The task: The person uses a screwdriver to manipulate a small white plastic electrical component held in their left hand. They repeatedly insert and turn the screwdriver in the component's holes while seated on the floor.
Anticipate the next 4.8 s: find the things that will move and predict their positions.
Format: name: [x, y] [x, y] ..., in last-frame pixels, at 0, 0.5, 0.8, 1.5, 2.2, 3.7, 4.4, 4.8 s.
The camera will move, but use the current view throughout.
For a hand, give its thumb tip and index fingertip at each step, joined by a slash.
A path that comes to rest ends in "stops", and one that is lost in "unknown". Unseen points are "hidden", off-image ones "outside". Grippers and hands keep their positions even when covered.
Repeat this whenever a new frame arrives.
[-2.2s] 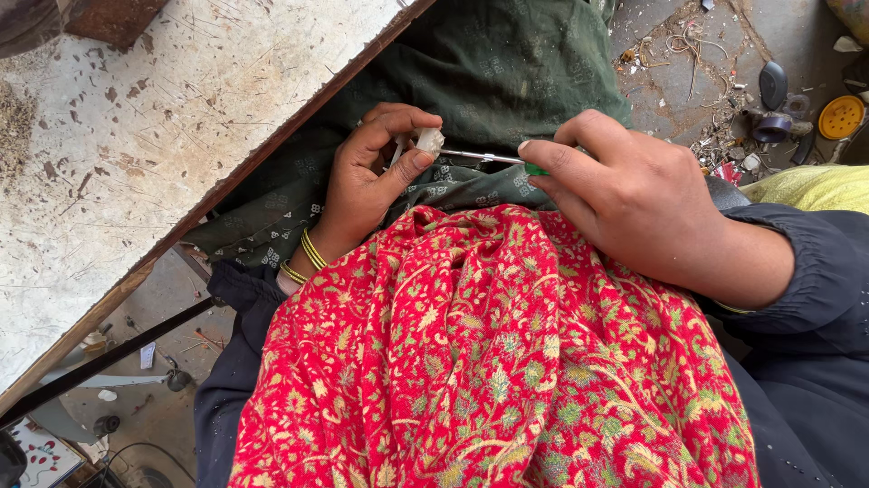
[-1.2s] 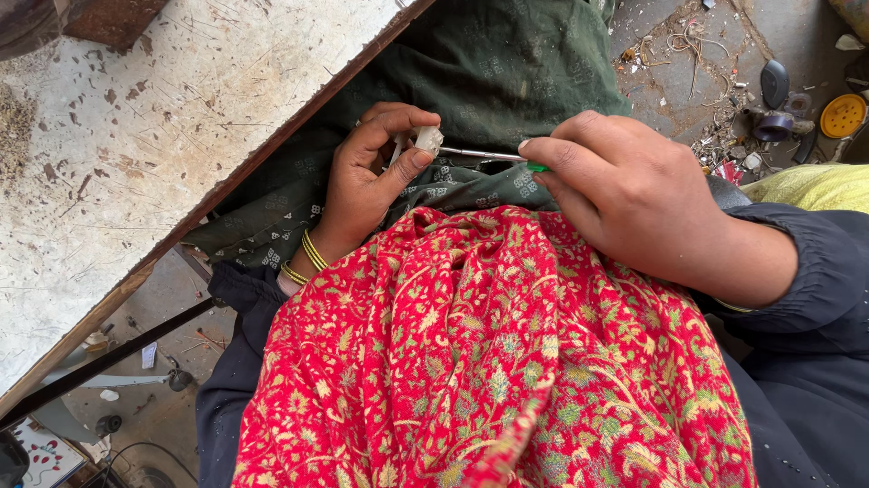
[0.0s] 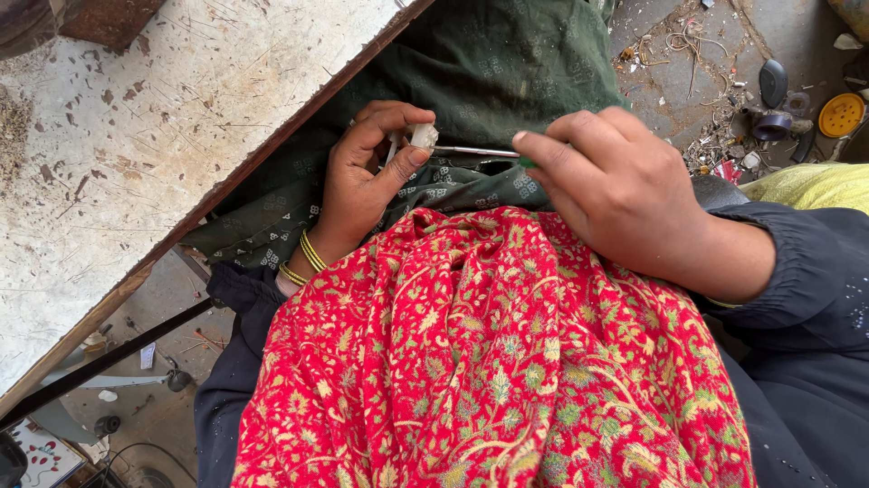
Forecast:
small white plastic terminal connector: [422, 137] [424, 149] [393, 121] [404, 139] [417, 145] [421, 136] stops
small green-handled screwdriver with steel shaft: [523, 157] [536, 139] [531, 147] [519, 165] [527, 169] stops
left hand: [427, 151]/[426, 119] [421, 150]/[424, 122] [393, 131]/[392, 94] [397, 147]/[407, 111] [421, 158]/[424, 125] [425, 151]/[429, 121] stops
right hand: [533, 175]/[519, 140] [548, 161]/[539, 128] [540, 167]/[535, 136] [532, 186]/[521, 154] [538, 185]/[524, 161] [537, 187]/[530, 152] [528, 191]/[534, 155] [528, 189]/[534, 153]

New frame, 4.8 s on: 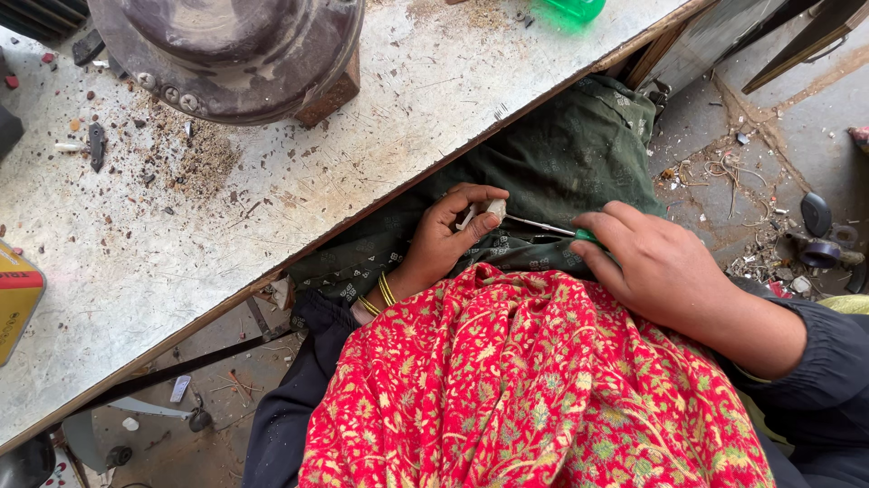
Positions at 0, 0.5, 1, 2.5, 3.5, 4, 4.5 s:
small green-handled screwdriver with steel shaft: [577, 235] [576, 233] [588, 217] [572, 236] stops
right hand: [577, 253]/[583, 227] [578, 250]/[581, 227] [599, 234]/[592, 214] [577, 258]/[575, 232] [576, 257]/[578, 231] [577, 261]/[574, 235] [575, 252]/[571, 231]

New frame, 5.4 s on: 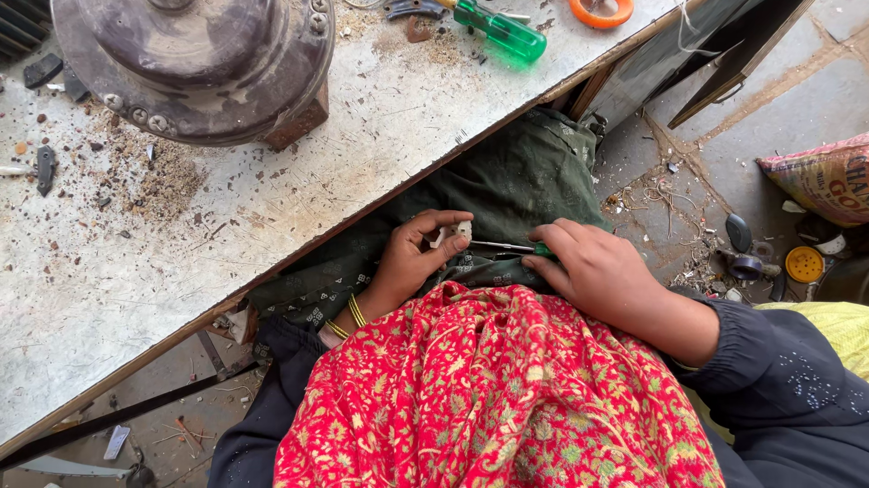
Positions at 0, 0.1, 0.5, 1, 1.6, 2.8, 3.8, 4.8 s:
left hand: [464, 241]/[469, 220] [464, 241]/[469, 220] [463, 240]/[469, 219] [444, 226]/[459, 223] [452, 234]/[456, 201] [455, 237]/[455, 228] [452, 238]/[449, 210] [455, 234]/[467, 229]

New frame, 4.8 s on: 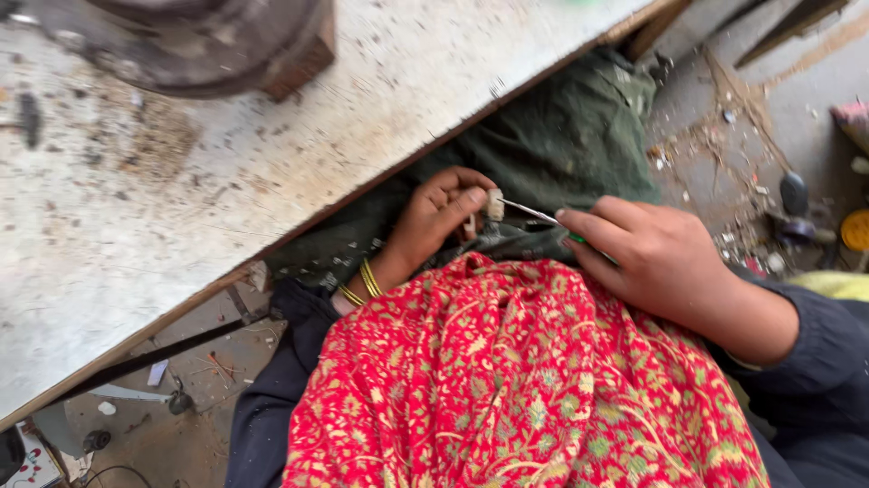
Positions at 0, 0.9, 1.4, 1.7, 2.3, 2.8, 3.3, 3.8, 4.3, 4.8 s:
small white plastic terminal connector: [494, 205] [488, 195] [481, 194] [485, 199] [491, 216] [487, 218] [486, 211] [491, 211] [489, 216] [490, 240]
small green-handled screwdriver with steel shaft: [568, 229] [562, 231] [560, 234] [554, 232] [556, 230] [557, 218] [556, 218] [548, 221] [582, 228] [581, 263]
left hand: [476, 194]/[489, 188] [483, 198]/[490, 179] [467, 191]/[486, 176] [475, 199]/[490, 184] [498, 233]/[496, 205] [500, 235]/[494, 203] [495, 219]/[503, 194] [496, 216]/[504, 189] [497, 232]/[502, 197] [481, 246]/[501, 224]
right hand: [570, 249]/[568, 222] [568, 257]/[557, 220] [563, 254]/[555, 222] [558, 258]/[549, 225] [553, 245]/[546, 228] [565, 231]/[562, 214] [565, 233]/[560, 212] [566, 238]/[549, 214] [589, 252]/[575, 215] [597, 284]/[568, 251]

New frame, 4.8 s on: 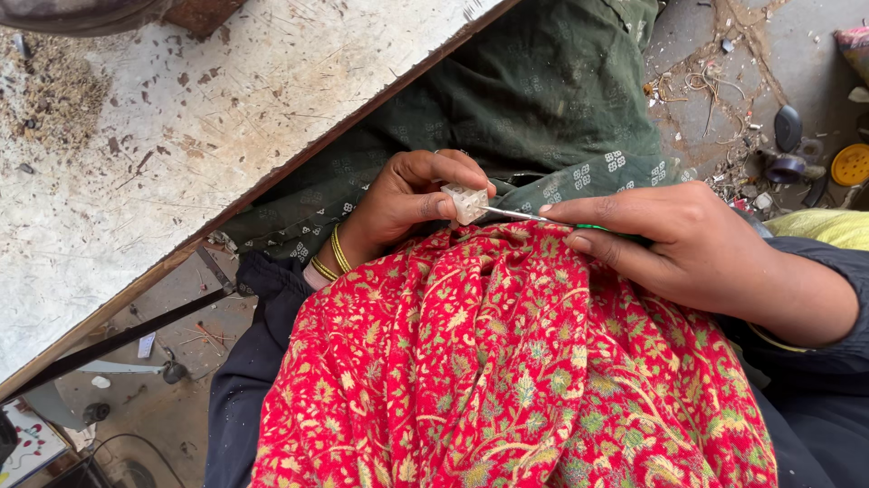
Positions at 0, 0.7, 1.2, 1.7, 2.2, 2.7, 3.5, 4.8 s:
small white plastic terminal connector: [466, 202] [488, 204] [487, 194] [475, 174] [460, 162] [447, 151] [461, 161] [459, 172]
small green-handled screwdriver with steel shaft: [568, 224] [572, 229] [555, 208] [544, 188] [550, 193] [550, 199] [557, 194] [559, 197]
left hand: [455, 209]/[478, 183] [477, 217]/[482, 208] [482, 217]/[485, 197] [474, 191]/[475, 171] [459, 172]/[460, 136] [434, 144]/[442, 126] [472, 186]/[464, 145] [454, 184]/[471, 160]
right hand: [585, 247]/[554, 211] [587, 226]/[557, 234] [580, 231]/[562, 202] [570, 213]/[548, 182] [551, 220]/[546, 182] [555, 226]/[537, 187] [560, 215]/[540, 175] [569, 222]/[544, 182]

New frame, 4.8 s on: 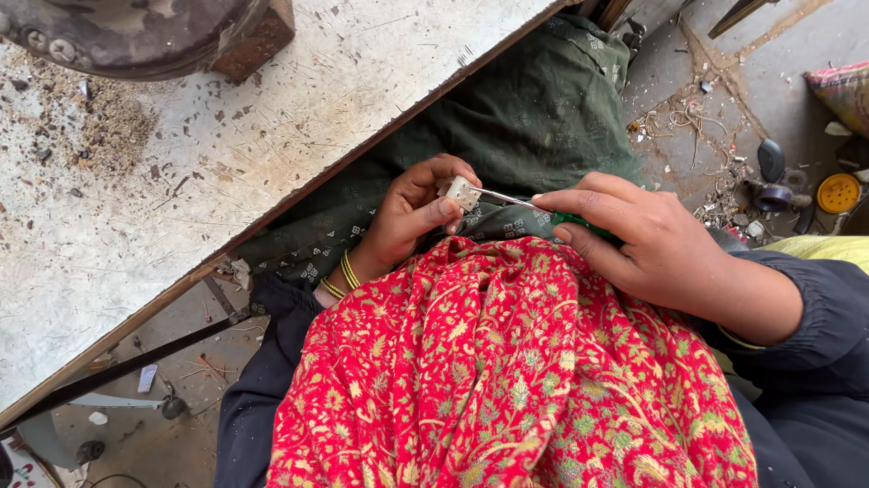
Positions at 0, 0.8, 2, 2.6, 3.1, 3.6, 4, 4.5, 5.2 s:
small green-handled screwdriver with steel shaft: [553, 214] [538, 206] [544, 208] [557, 205] [551, 211] [544, 205] [556, 202] [562, 216] [563, 231]
left hand: [457, 204]/[472, 183] [477, 213]/[476, 184] [475, 215]/[473, 189] [470, 209]/[464, 181] [474, 213]/[471, 187] [474, 204]/[472, 183] [475, 204]/[471, 178] [466, 204]/[465, 183] [459, 216]/[476, 193]
right hand: [563, 237]/[539, 201] [582, 233]/[541, 200] [553, 227]/[550, 205] [563, 228]/[555, 187] [559, 222]/[544, 201] [554, 227]/[545, 200] [569, 225]/[554, 192] [573, 242]/[572, 209] [572, 255]/[556, 221]

